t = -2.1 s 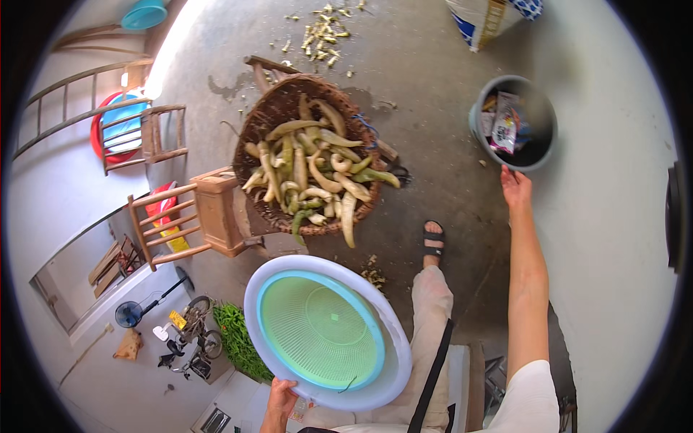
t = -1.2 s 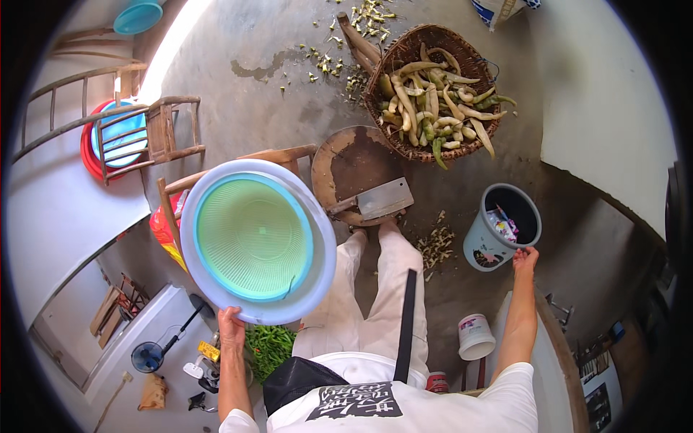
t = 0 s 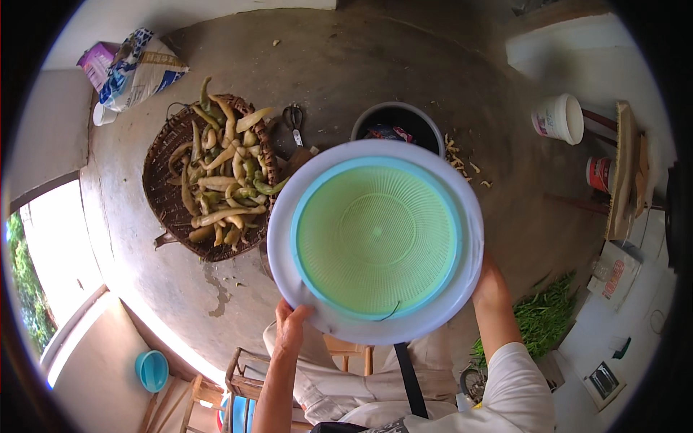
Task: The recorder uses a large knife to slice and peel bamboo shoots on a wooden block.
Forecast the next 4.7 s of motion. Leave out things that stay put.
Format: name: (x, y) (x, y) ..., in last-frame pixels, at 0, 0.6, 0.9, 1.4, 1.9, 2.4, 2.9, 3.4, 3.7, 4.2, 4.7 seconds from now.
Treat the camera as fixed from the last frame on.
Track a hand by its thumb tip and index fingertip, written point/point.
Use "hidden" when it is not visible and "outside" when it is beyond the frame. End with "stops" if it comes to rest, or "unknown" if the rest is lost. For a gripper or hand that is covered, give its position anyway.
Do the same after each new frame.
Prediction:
lavender basin with nested green colander: (375, 240) (418, 168) (420, 178) stops
steel cleaver: (353, 228) (353, 228) (353, 228) (352, 224) (358, 214) (355, 214) (314, 243) (326, 232) stops
long pale yellow pepper: hidden hidden hidden hidden (227, 199) (268, 265) (317, 241) (325, 236) (325, 264) stops
left hand: (307, 308)/(307, 292) (371, 211)/(369, 201) (369, 212)/(363, 197) (241, 259)/(238, 243) (211, 204)/(210, 195) (254, 268)/(262, 261) (314, 247)/(320, 245) (325, 252)/(319, 243) (272, 294)/(269, 281) (255, 333)/(253, 329) (272, 366)/(275, 366)
right hand: (468, 244)/(464, 240) (465, 227)/(463, 221) (487, 257)/(492, 250) (342, 274)/(346, 264) (345, 263)/(356, 249) (355, 260)/(366, 247) (340, 275)/(345, 270) (340, 269)/(346, 263) (345, 260)/(352, 252) (410, 346)/(413, 348) (406, 339)/(410, 338)

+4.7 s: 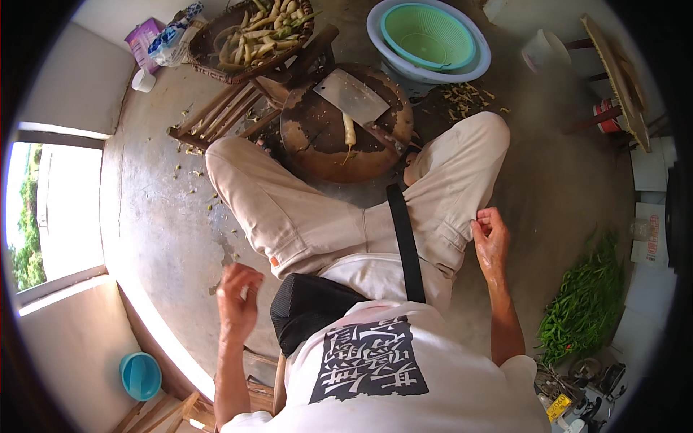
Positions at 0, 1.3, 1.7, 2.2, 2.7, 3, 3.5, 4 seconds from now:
steel cleaver: (352, 97) (352, 97) (352, 97) (352, 97) (352, 97) (347, 104) (352, 104) (354, 117)
left hand: (263, 287)/(267, 283) (225, 283)/(228, 279) (246, 284)/(248, 280) (276, 318)/(276, 314) (275, 261)/(281, 257) (347, 163)/(349, 158) (346, 141)/(334, 131) (344, 138)/(349, 135)
right hand: (473, 224)/(478, 219) (460, 229)/(460, 228) (475, 210)/(473, 209) (467, 186)/(462, 188) (452, 168)/(447, 167) (386, 137)/(381, 119) (377, 139)/(381, 115) (377, 150)/(380, 145)

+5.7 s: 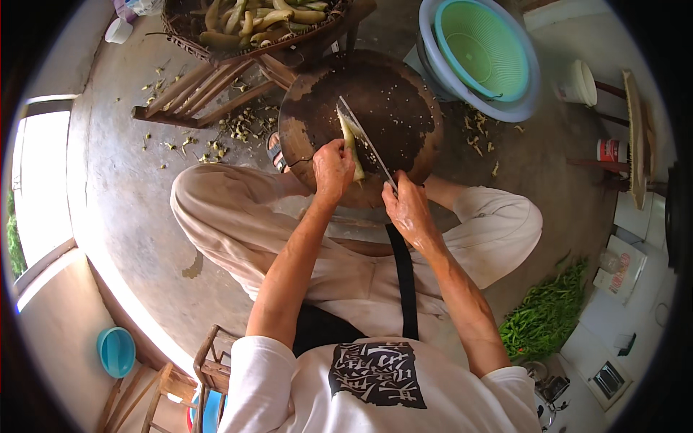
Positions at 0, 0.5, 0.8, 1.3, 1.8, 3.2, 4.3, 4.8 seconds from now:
steel cleaver: (363, 135) (360, 122) (359, 142) (358, 124) (362, 142) (347, 125) (364, 123) (364, 146)
long pale yellow pepper: (350, 143) (341, 137) (339, 139) (345, 150) (340, 139) (340, 137) stops
right hand: (387, 184)/(394, 187) (381, 169)/(389, 175) (389, 193)/(393, 193) (377, 172)/(383, 177) (389, 193)/(393, 196) (370, 172)/(377, 177) (386, 171)/(392, 177) (395, 189)/(399, 191)

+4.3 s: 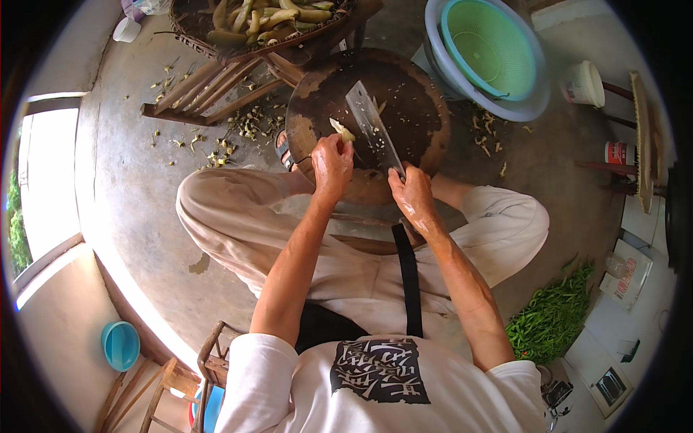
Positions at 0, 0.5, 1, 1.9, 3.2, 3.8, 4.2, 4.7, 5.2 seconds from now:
steel cleaver: (371, 121) (371, 144) (349, 122) (348, 136) (379, 133) (351, 143) (344, 149) (346, 146) (330, 147)
curved yellow-green pepper: hidden hidden hidden hidden outside (286, 143) (290, 147) (295, 147) (282, 147)
left hand: (346, 143)/(341, 139) (344, 142)/(339, 138) (332, 140)/(327, 138) (332, 147)/(331, 148) outside (268, 141)/(273, 135) (271, 146)/(278, 138) (276, 148)/(283, 140) (268, 148)/(276, 141)
right hand: (392, 169)/(398, 175) (401, 187)/(405, 190) (374, 166)/(380, 173) (378, 179)/(383, 183) (398, 174)/(405, 178) (389, 185)/(395, 187) (382, 186)/(390, 186) (383, 184)/(392, 186) (367, 182)/(376, 183)

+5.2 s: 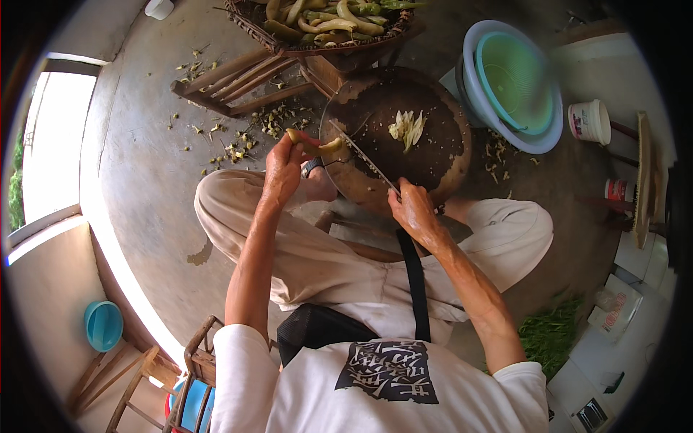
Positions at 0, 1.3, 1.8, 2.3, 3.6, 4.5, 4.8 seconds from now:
steel cleaver: (361, 154) (405, 148) (380, 130) (393, 130) (400, 144) (380, 144) (403, 137)
curved yellow-green pepper: (316, 146) (382, 145) (374, 142) (373, 150) (376, 153) (369, 157) (373, 150)
left hand: (301, 145)/(310, 139) (385, 162)/(379, 153) (375, 166)/(369, 162) (362, 170)/(358, 169) (372, 177)/(366, 174) (364, 179)/(363, 179) (366, 166)/(368, 164)
right hand: (392, 192)/(399, 195) (421, 199)/(424, 205) (400, 177)/(406, 184) (412, 178)/(416, 185) (419, 197)/(424, 204) (400, 190)/(406, 197) (418, 182)/(422, 189)

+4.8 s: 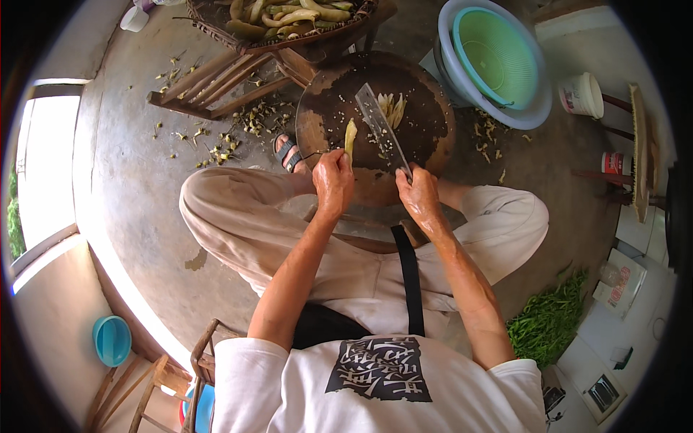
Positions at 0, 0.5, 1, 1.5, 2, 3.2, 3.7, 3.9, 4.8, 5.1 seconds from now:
steel cleaver: (379, 123) (372, 147) (360, 134) (372, 146) (373, 158) (379, 151) (368, 163) (367, 162) (360, 152) (349, 151)
curved yellow-green pepper: (350, 141) (348, 135) (346, 144) (336, 145) (348, 135) (338, 134) (339, 141) stops
left hand: (344, 158)/(346, 155) (346, 141)/(342, 139) (339, 141)/(337, 141) (334, 163)/(328, 158) (350, 151)/(348, 147) (338, 151)/(334, 150) (339, 157)/(337, 157) stops
right hand: (399, 169)/(404, 176) (398, 193)/(405, 199) (388, 178)/(394, 183) (399, 192)/(402, 195) (392, 199)/(400, 207) (399, 198)/(404, 204) (389, 208)/(393, 215) (384, 210)/(389, 224) (378, 202)/(384, 210) (374, 193)/(380, 198)

